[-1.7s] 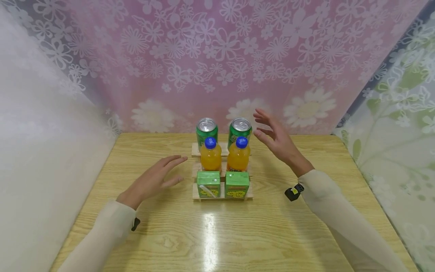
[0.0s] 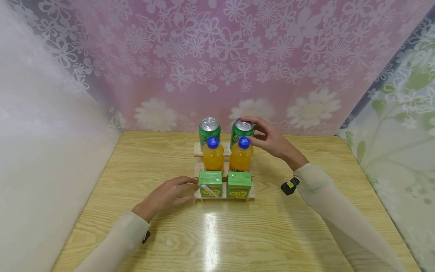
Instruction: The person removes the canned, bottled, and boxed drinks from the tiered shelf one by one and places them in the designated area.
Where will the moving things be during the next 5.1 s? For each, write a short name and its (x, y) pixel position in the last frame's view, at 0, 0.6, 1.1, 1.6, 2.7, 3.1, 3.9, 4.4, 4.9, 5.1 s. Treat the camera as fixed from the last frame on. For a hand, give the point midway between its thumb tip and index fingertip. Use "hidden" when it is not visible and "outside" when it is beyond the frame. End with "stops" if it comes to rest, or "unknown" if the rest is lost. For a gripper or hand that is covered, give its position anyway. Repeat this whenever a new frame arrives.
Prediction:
green soda can: (242, 132) (242, 133) (241, 132) (253, 127) (299, 135) (313, 140) (326, 152) stops
right hand: (248, 129) (246, 128) (245, 128) (258, 120) (304, 127) (319, 132) (331, 143) (331, 147) stops

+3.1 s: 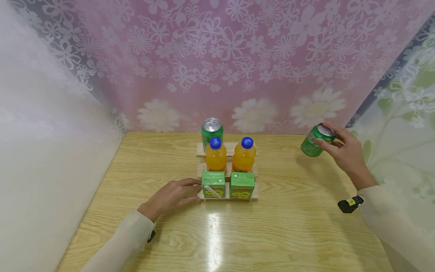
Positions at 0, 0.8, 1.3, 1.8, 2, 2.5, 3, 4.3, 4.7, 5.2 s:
green soda can: (317, 141) (330, 152) stops
right hand: (323, 132) (336, 143) (336, 147) (336, 147) (336, 147) (331, 142) (320, 137) (281, 125) (269, 120) (254, 117)

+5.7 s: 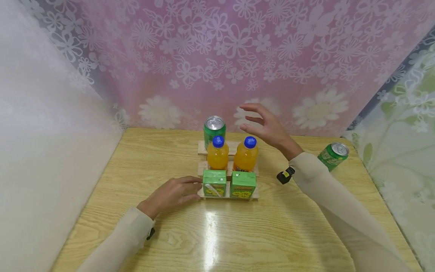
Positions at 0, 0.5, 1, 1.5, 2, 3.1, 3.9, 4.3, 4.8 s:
green soda can: (215, 131) (215, 131) (215, 131) (215, 131) (214, 131) (230, 120) (260, 122) (272, 125) (288, 132)
right hand: (245, 117) (235, 116) (225, 120) (219, 124) (216, 126) (234, 112) (264, 113) (277, 116) (294, 123)

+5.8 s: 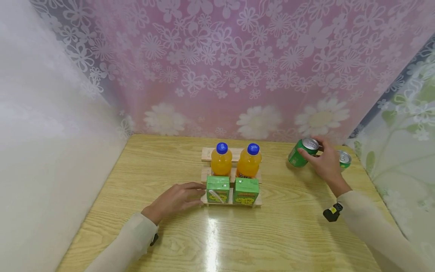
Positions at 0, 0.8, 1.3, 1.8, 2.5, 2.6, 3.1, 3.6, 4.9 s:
right hand: (309, 144) (309, 147) (308, 148) (308, 147) (304, 138) (301, 137) (288, 138) (273, 144) (253, 159)

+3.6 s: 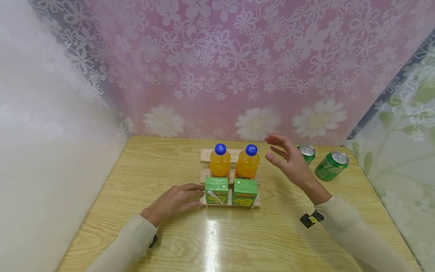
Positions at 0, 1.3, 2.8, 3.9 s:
orange soda bottle with blue cap: (247, 163) (247, 163) (281, 164) (306, 170)
right hand: (271, 145) (252, 160) (288, 158) (314, 164)

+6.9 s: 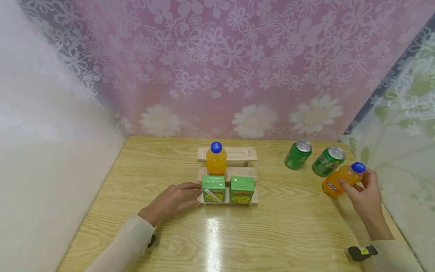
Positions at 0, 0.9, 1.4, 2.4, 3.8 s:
right hand: (351, 172) (357, 153) (334, 148) (284, 148) (236, 151)

